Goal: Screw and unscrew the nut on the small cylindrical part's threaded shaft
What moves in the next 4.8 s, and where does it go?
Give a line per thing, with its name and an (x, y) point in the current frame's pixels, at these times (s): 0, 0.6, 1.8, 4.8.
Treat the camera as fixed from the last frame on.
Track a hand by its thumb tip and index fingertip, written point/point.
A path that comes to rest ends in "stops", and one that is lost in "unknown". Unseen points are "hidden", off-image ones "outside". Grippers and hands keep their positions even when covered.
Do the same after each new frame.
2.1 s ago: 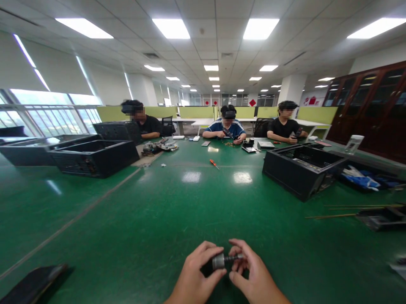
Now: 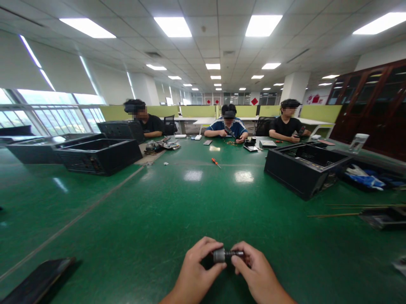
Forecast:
small cylindrical metal part with threaded shaft: (221, 255) (220, 254) (217, 249) (90, 294)
small metal nut: (231, 254) (233, 252) (242, 242) hidden
left hand: (222, 264)/(225, 247) (221, 262)/(224, 247) (220, 256)/(220, 244) unknown
right hand: (231, 257)/(229, 257) (232, 253)/(230, 255) (245, 239)/(240, 248) (233, 280)/(221, 275)

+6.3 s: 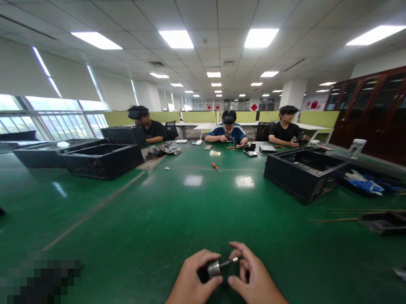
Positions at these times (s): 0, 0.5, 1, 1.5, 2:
small metal nut: hidden (228, 271) (229, 269) (230, 267) (231, 263)
left hand: (218, 279)/(223, 260) (220, 283)/(224, 269) (220, 279)/(223, 265) (219, 278)/(222, 262) (218, 275)/(221, 259)
right hand: (233, 282)/(229, 246) (229, 279)/(226, 274) (231, 278)/(226, 272) (228, 271)/(227, 271) (229, 269)/(229, 267)

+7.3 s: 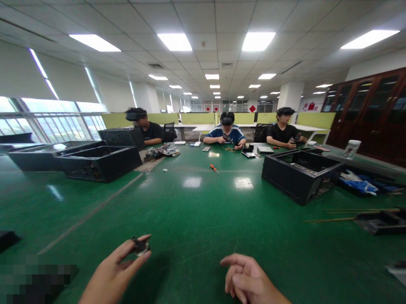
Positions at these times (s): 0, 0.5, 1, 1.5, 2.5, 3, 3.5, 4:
small cylindrical metal part with threaded shaft: (141, 247) (219, 257) (222, 263) (223, 265) (223, 264) (223, 263) (222, 261) (221, 258)
small metal nut: hidden (229, 256) (231, 263) (231, 265) (231, 263) (231, 262) (232, 260) (233, 258)
left hand: (151, 251)/(150, 239) (218, 265)/(222, 252) (223, 268)/(228, 257) (226, 272)/(230, 261) (225, 271)/(229, 260) (223, 269)/(228, 257) (222, 268)/(227, 254) (221, 265)/(225, 251)
right hand: (234, 278)/(222, 265) (238, 273)/(235, 238) (234, 273)/(228, 261) (229, 266)/(226, 269) (230, 267)/(227, 267) (232, 268)/(228, 264) (232, 265)/(229, 266) (233, 261)/(231, 260)

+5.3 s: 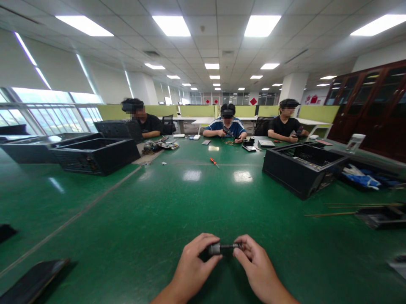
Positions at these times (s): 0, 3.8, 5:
small cylindrical metal part with threaded shaft: (217, 249) (111, 267) (219, 271)
small metal nut: (237, 246) hidden (227, 268)
left hand: (218, 255)/(221, 242) (120, 274)/(120, 255) (221, 278)/(223, 268)
right hand: (234, 248)/(232, 247) (226, 265)/(212, 270) (224, 272)/(223, 273)

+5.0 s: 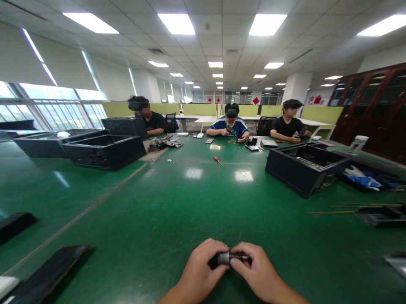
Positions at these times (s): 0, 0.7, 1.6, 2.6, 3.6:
small cylindrical metal part with threaded shaft: (225, 258) (224, 257) (223, 256) (220, 253) (219, 252)
small metal nut: (233, 257) (232, 256) (234, 255) (236, 250) (239, 248)
left hand: (227, 265)/(230, 256) (225, 263)/(229, 254) (223, 263)/(227, 251) (221, 259)/(224, 247) (220, 260)/(223, 246)
right hand: (230, 260)/(229, 261) (231, 260)/(230, 260) (233, 260)/(231, 260) (233, 253)/(233, 254) (237, 243)/(244, 265)

